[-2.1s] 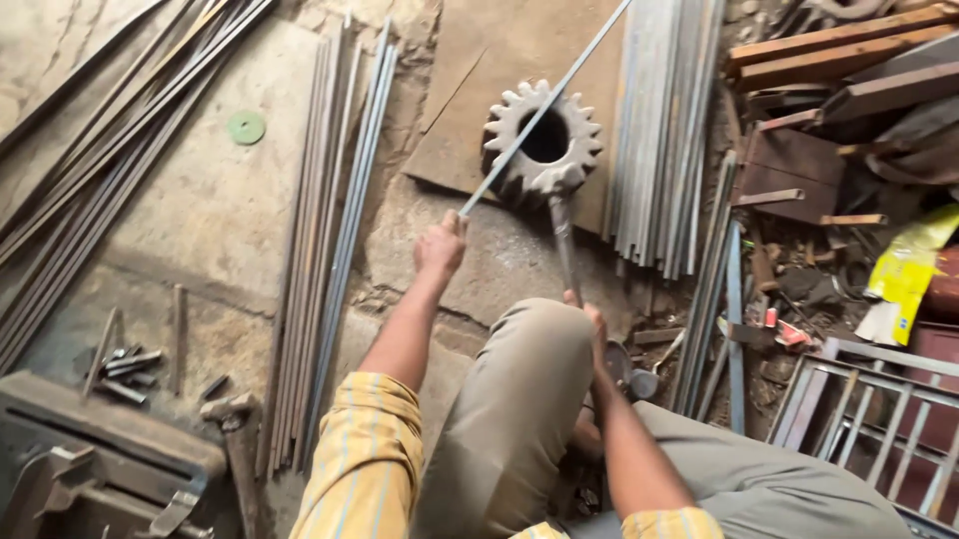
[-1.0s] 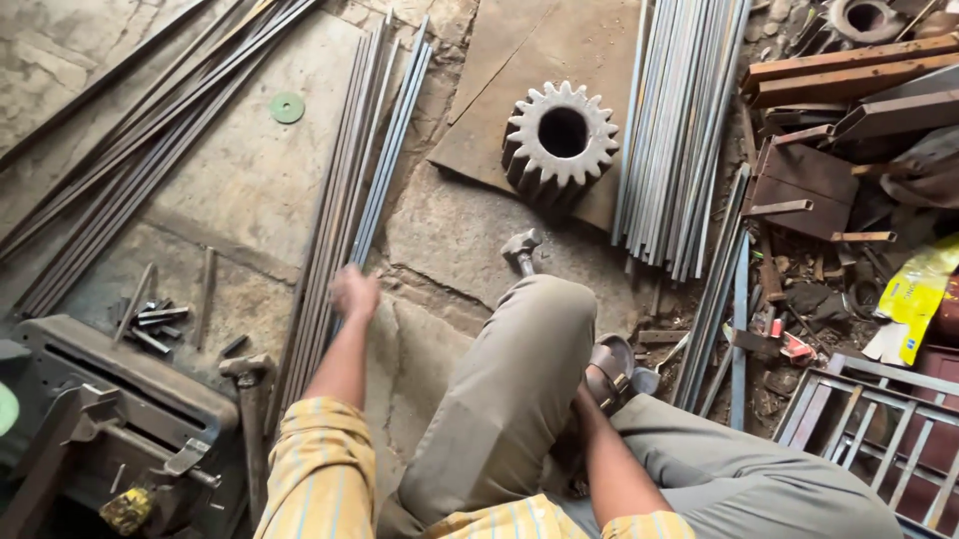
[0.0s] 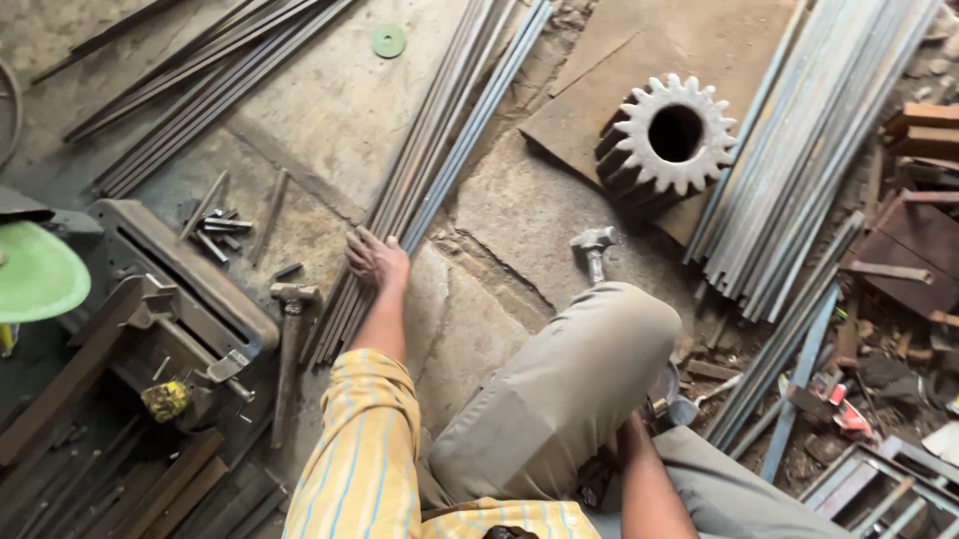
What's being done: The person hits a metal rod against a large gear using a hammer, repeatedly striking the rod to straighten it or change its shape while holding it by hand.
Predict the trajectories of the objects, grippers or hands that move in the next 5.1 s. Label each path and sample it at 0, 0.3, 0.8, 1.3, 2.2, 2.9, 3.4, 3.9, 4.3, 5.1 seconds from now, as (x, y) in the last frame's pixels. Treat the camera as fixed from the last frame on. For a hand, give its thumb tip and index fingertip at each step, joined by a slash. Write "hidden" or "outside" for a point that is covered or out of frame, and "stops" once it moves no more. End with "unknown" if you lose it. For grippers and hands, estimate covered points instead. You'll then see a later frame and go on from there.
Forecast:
brownish square metal rod: hidden hidden (427, 148) (559, 164) (897, 73) (905, 66) (720, 125) (598, 157) (588, 160) (650, 134)
metal-handled hammer: (595, 258) (588, 256) (618, 273) (679, 277) (668, 305) (668, 316) (664, 296) (700, 257) (809, 124) (681, 217)
left hand: (392, 234)/(358, 224) (366, 236)/(352, 235) (388, 241)/(375, 245) (566, 183)/(562, 184) (889, 88)/(934, 94) (903, 76)/(929, 129) (722, 137)/(719, 160) (477, 254)/(470, 242) (446, 293)/(438, 290) (612, 222)/(614, 229)
right hand: (586, 357)/(588, 377) (575, 361)/(578, 381) (598, 367)/(601, 383) (677, 319)/(677, 338) (666, 324)/(663, 339) (667, 324)/(661, 342) (659, 338)/(647, 358) (690, 319)/(667, 340) (750, 211)/(727, 218) (673, 269)/(665, 299)

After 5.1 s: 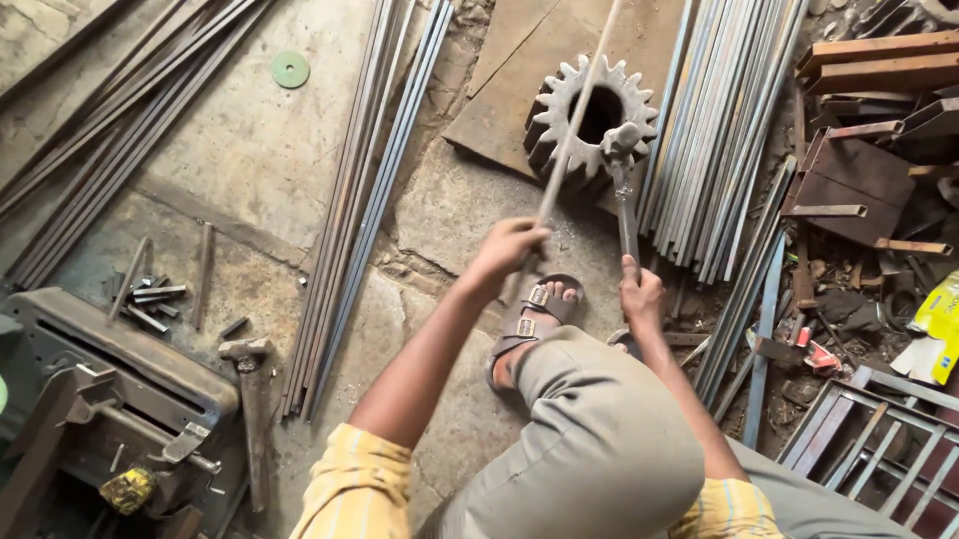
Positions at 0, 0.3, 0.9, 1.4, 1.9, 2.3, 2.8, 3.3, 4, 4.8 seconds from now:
brownish square metal rod: (572, 132) (698, 118) (742, 94) (572, 154) (513, 225) (512, 216) (568, 162) (572, 161) (696, 98) (688, 51)
metal-handled hammer: (626, 202) (631, 162) (628, 180) (638, 200) (818, 94) (674, 114) (632, 237) (622, 271) (823, 297) (777, 286)
left hand: (549, 231)/(554, 237) (691, 200)/(725, 148) (750, 147)/(788, 182) (524, 258)/(527, 274) (387, 405)/(382, 421) (389, 396)/(381, 417) (513, 268)/(515, 256) (512, 250)/(527, 241) (693, 141)/(714, 161) (688, 99)/(732, 121)
right hand: (627, 258)/(624, 288) (627, 268)/(628, 271) (629, 270)/(626, 272) (642, 258)/(626, 289) (777, 159)/(737, 182) (657, 168)/(652, 203) (638, 299)/(638, 326) (619, 335)/(624, 348) (726, 320)/(742, 323) (720, 293)/(715, 321)

